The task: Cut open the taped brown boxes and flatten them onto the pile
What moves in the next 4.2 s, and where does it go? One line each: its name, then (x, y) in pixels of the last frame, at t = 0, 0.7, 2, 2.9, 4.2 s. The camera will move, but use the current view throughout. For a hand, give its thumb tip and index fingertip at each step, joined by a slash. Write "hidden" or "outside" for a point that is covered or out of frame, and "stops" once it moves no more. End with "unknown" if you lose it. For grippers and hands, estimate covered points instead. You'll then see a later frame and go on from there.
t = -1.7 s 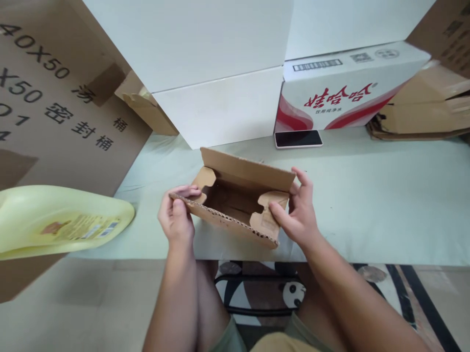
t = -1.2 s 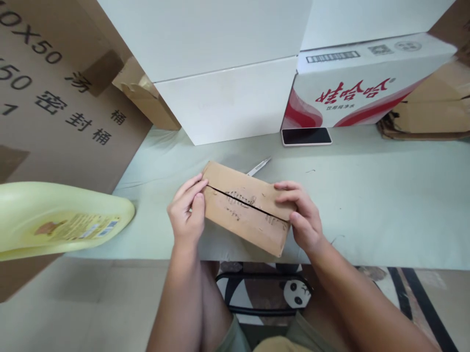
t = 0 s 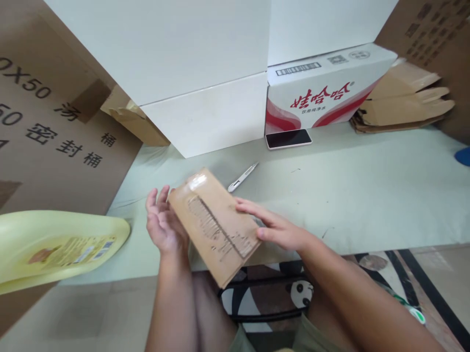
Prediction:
small brown cardboard box with torn seam: (215, 225) (215, 236) (230, 225) stops
white utility knife: (242, 178) (241, 178) (219, 208) (223, 211) (216, 212)
left hand: (155, 206)/(159, 192) (177, 208)/(172, 198) (193, 204)/(191, 193) stops
right hand: (254, 234)/(234, 212) (232, 199)/(235, 189) (230, 213)/(217, 206) (237, 214)/(223, 210) (232, 219)/(219, 215)

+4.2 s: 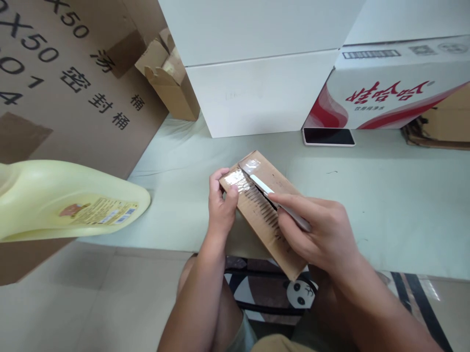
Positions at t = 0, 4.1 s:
small brown cardboard box with torn seam: (266, 213) (266, 172)
left hand: (236, 184)/(227, 172) (249, 208)/(236, 186)
right hand: (285, 209)/(266, 201) (290, 196)/(296, 187)

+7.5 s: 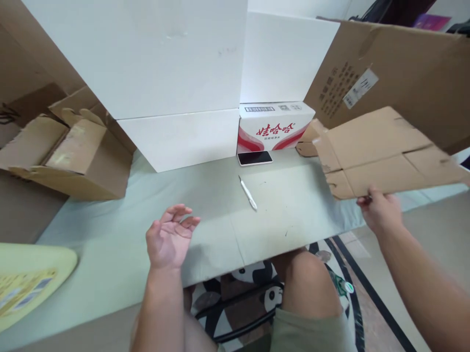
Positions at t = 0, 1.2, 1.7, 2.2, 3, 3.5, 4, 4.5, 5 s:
small brown cardboard box with torn seam: (386, 154) (319, 137) stops
brown cardboard box with glossy tape: (73, 159) (69, 170) (118, 214) (194, 218) (208, 222) (193, 195) (214, 209) (210, 209) (197, 204)
left hand: (155, 218)/(179, 209) (11, 276)/(68, 260) (6, 299)/(35, 283) (127, 227)/(142, 216) (156, 222)/(163, 212) (143, 219)/(154, 217) (179, 217)/(191, 222) (183, 214)/(177, 204) (189, 215)/(147, 204)
right hand: (363, 180)/(371, 186) (88, 201)/(73, 200) (165, 216)/(159, 221) (237, 222)/(226, 214) (245, 222)/(238, 205) (231, 231)/(226, 203) (255, 219)/(240, 197) (239, 243)/(233, 198) (216, 257)/(227, 205)

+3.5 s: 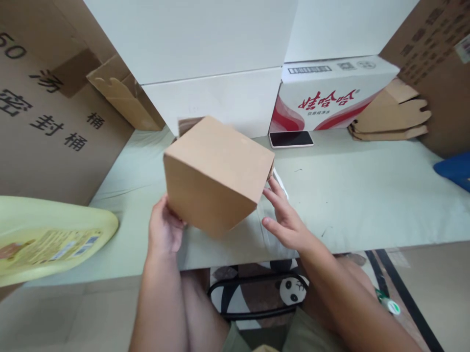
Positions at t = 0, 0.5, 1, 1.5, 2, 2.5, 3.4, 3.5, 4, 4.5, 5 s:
brown cardboard box with glossy tape: (217, 176) (242, 193) (241, 192) (234, 183) (264, 201) (248, 206) (245, 208) (246, 208) (244, 209) (241, 205) (211, 210)
left hand: (167, 195)/(178, 194) (202, 198)/(214, 205) (206, 195)/(200, 183) (212, 198)/(171, 181) (162, 193)/(172, 180) (181, 205)/(180, 181) (176, 214)/(178, 181) (173, 216)/(178, 180) (177, 212)/(180, 183) (187, 206)/(180, 182) (154, 199)/(159, 196)
right hand: (260, 223)/(255, 190) (292, 215)/(272, 184) (270, 240)/(263, 184) (239, 249)/(255, 191) (303, 227)/(312, 180) (268, 220)/(277, 175) (305, 207)/(284, 179) (298, 206)/(281, 180) (301, 204)/(285, 198) (286, 204)/(280, 182) (266, 202)/(258, 192)

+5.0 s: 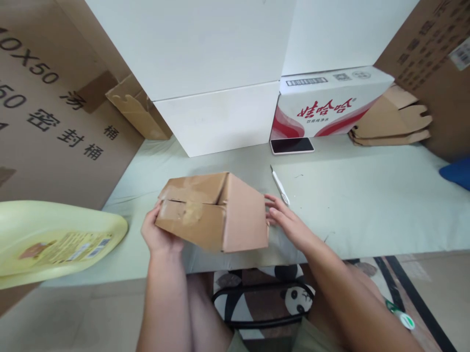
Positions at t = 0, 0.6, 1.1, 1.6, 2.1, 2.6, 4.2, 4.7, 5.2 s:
brown cardboard box with glossy tape: (213, 212) (219, 230) (240, 220) (252, 220) (248, 220) (248, 220) (241, 224) (223, 229) (242, 200)
white utility knife: (280, 186) (280, 186) (279, 189) (264, 199) (252, 205) (249, 205) (278, 186) (287, 187) (287, 187)
left hand: (162, 203)/(166, 200) (172, 201)/(174, 194) (204, 201)/(193, 188) (217, 203)/(221, 191) (219, 203)/(221, 192) (218, 204)/(220, 193) (195, 198)/(196, 195) unknown
right hand: (267, 206)/(260, 196) (266, 226)/(260, 221) (285, 201)/(283, 199) (271, 210)/(260, 208) (267, 216)/(248, 205) (264, 219)/(247, 209) (286, 198)/(278, 188) (277, 208)/(260, 206) (272, 221)/(276, 181)

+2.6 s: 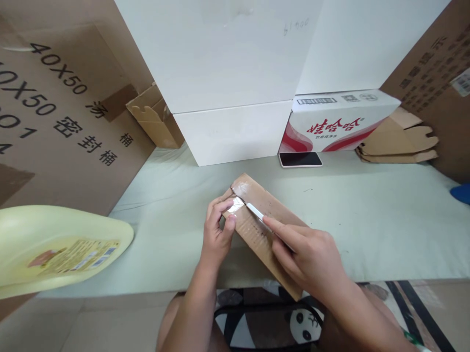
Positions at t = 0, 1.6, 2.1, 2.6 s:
brown cardboard box with glossy tape: (266, 235) (257, 238) (240, 243) (257, 213)
white utility knife: (264, 218) (287, 199) (296, 200) (296, 200)
left hand: (233, 215)/(234, 204) (211, 209)/(209, 205) unknown
right hand: (283, 234)/(264, 223) (298, 212)/(288, 201) (294, 224)/(273, 219) (288, 236)/(289, 194)

